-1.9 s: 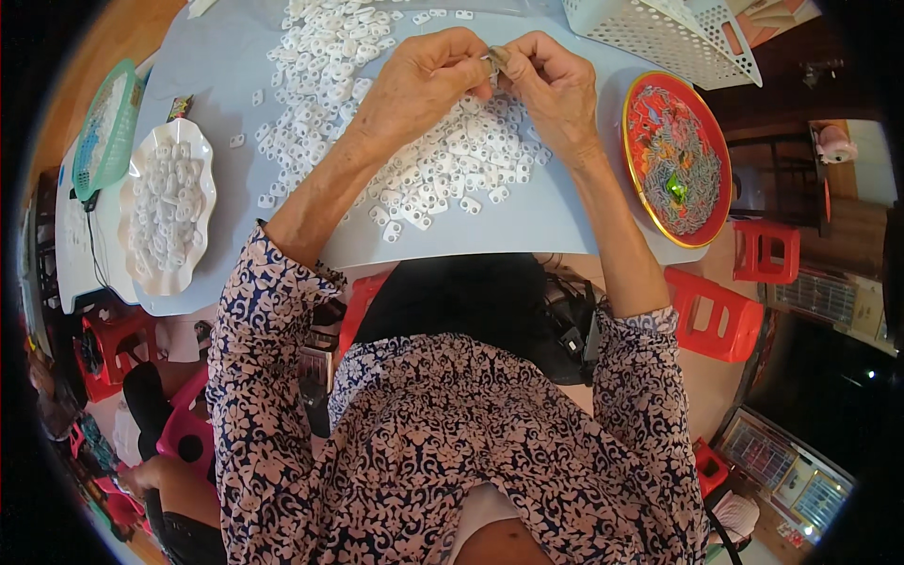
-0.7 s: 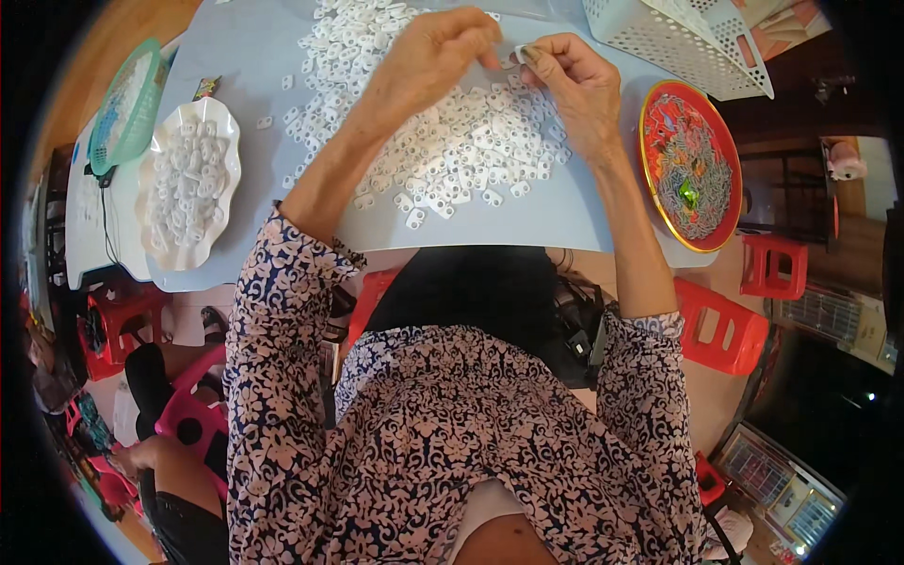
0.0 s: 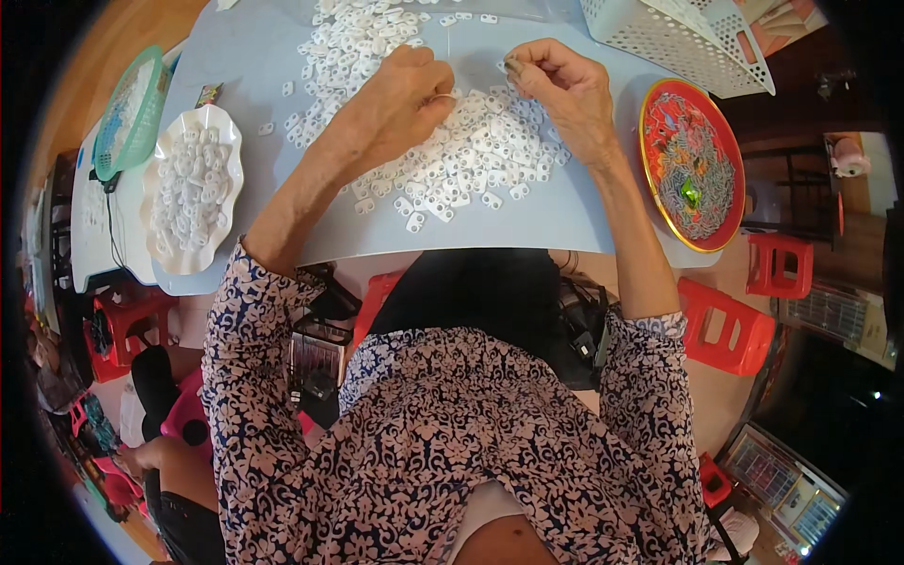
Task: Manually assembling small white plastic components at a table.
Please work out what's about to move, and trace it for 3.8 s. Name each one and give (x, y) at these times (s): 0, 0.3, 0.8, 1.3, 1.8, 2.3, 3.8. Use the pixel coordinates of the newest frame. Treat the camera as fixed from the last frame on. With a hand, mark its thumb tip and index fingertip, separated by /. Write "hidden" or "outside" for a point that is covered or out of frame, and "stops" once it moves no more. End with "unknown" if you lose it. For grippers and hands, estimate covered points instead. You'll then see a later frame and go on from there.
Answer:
small white plastic cover piece: (448, 96) (484, 62) (492, 51) (491, 44) (499, 54) (501, 46) (506, 54)
left hand: (446, 105)/(443, 95) (476, 49)/(484, 55) (491, 51)/(502, 49) (480, 47)/(490, 42) (487, 56)/(493, 50) (484, 50)/(488, 69) (495, 68)/(491, 73)
right hand: (513, 69)/(508, 68) (526, 63)/(512, 60) (523, 58)/(508, 55) (514, 67)/(507, 50) (513, 70)/(506, 44) (509, 64)/(507, 35) (510, 64)/(506, 57)

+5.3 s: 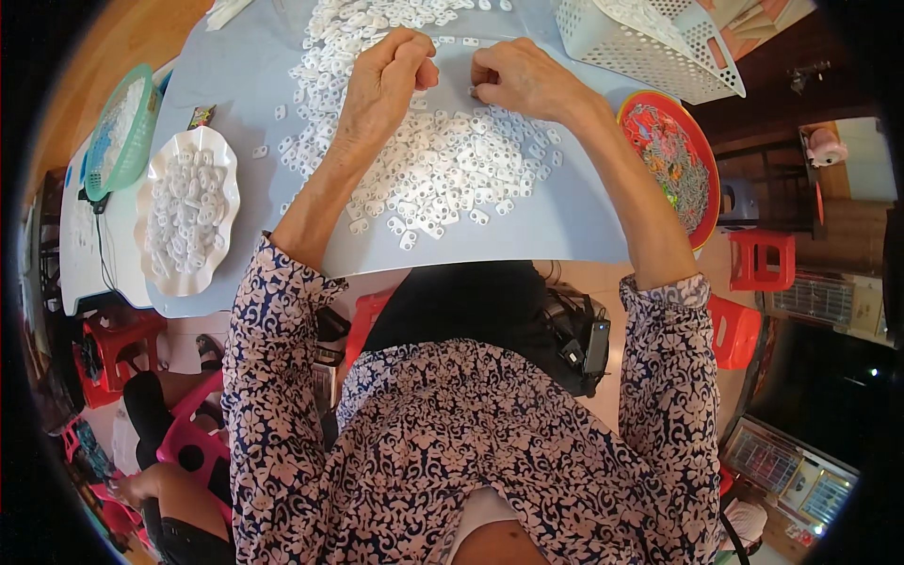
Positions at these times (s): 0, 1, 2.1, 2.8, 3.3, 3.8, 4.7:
small white plastic base piece: (473, 92) (459, 60) (454, 72) (446, 63) (460, 74) (474, 89) (470, 88)
tiny metal spring: hidden hidden hidden hidden hidden (602, 89) (479, 86)
left hand: (421, 44)/(435, 59) (443, 56)/(452, 71) (441, 59)/(449, 78) (434, 58)/(440, 71) (447, 67)/(453, 82) (461, 86)/(472, 93) (464, 88)/(469, 99)
right hand: (484, 88)/(487, 82) (473, 58)/(468, 44) (480, 76)/(477, 66) (632, 138)/(631, 129) (631, 131)/(633, 127) (606, 107)/(601, 92) (489, 86)/(491, 65)

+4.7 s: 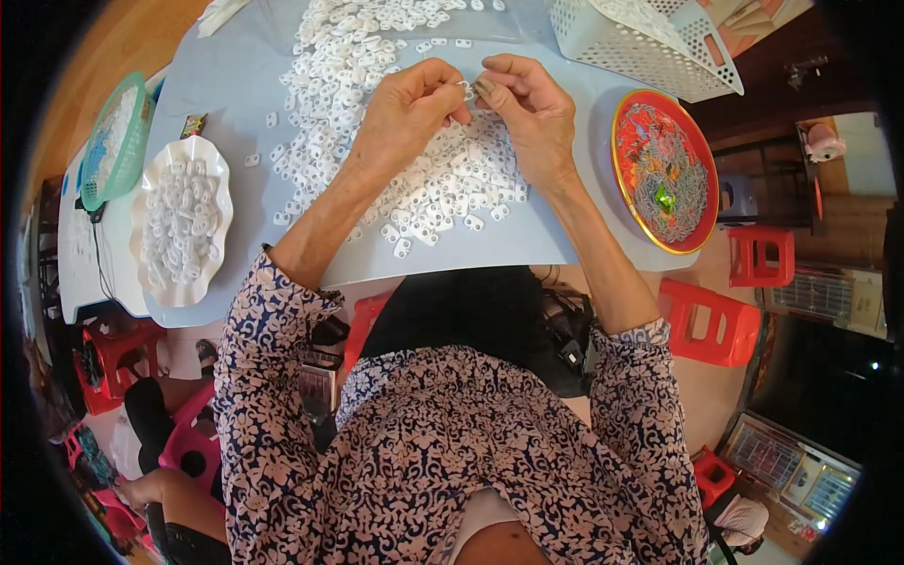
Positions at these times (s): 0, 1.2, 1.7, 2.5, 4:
left hand: (459, 89)/(464, 100) (461, 88)/(468, 95) (462, 87)/(470, 95) (468, 99)/(472, 109) (408, 92)/(401, 89)

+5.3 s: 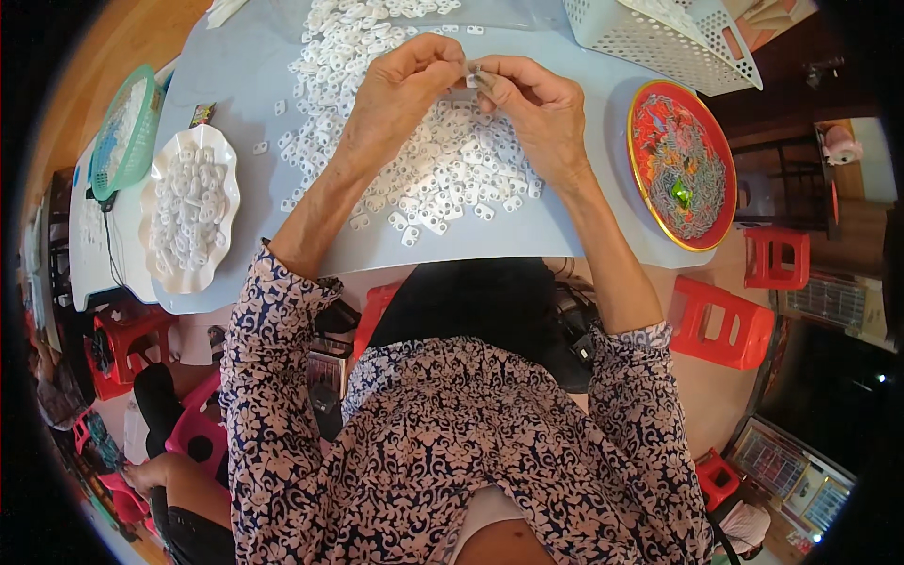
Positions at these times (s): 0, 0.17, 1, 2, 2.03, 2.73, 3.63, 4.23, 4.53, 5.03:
left hand: (454, 69)/(464, 62) (447, 62)/(452, 57) (455, 69)/(464, 62) (458, 73)/(463, 99) (456, 71)/(461, 97) (461, 75)/(456, 98) (465, 78)/(463, 96) (378, 27)/(401, 30) (350, 21)/(377, 21) (336, 24)/(362, 22)
right hand: (485, 81)/(475, 72) (481, 83)/(477, 68) (479, 96)/(478, 63) (484, 89)/(483, 62) (483, 90)/(483, 62) (468, 101)/(476, 73) (486, 84)/(478, 74) outside (489, 1)/outside (409, 11)/(412, 5)

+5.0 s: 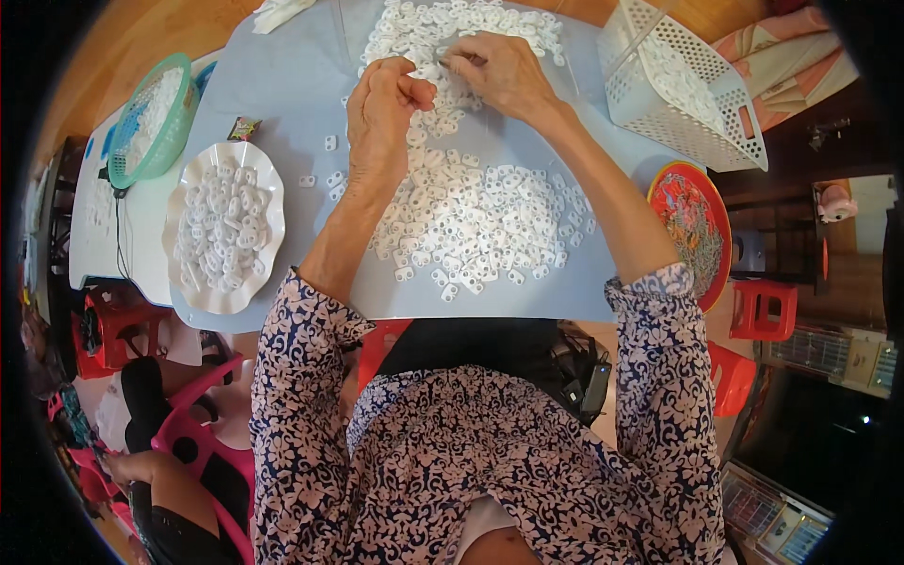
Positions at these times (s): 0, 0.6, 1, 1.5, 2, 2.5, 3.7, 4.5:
small white plastic base piece: hidden hidden hidden (477, 97) (477, 100) (479, 111) (473, 121) (486, 125)
left hand: (394, 67)/(416, 67) (428, 79)/(448, 88) (429, 77)/(449, 87) (463, 89)/(480, 119) (468, 98)/(478, 111) (470, 117)/(478, 120) (469, 127)/(477, 130) (480, 131)/(489, 136)
right hand: (458, 60)/(460, 53) (504, 104)/(499, 95) (479, 126)/(471, 117) (492, 95)/(484, 93) (504, 98)/(494, 92) (497, 117)/(491, 124) (649, 197)/(654, 198) (574, 159)/(568, 151)

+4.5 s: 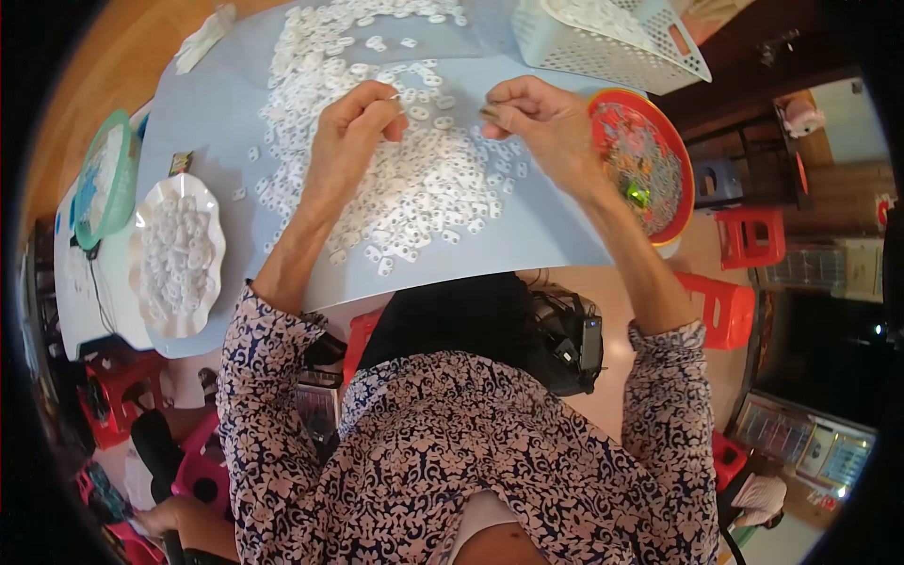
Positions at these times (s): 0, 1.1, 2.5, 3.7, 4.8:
small white plastic base piece: (395, 97) (406, 98) (415, 89) (431, 81) (422, 88)
tiny metal spring: (483, 110) (414, 97) hidden hidden hidden
left hand: (391, 104)/(402, 108) (401, 106)/(409, 112) (405, 95)/(416, 103) (407, 83)/(421, 89) (402, 79)/(416, 99)
right hand: (495, 107)/(488, 102) (422, 96)/(420, 81) (422, 87)/(419, 90) (444, 77)/(427, 74) (432, 92)/(424, 69)

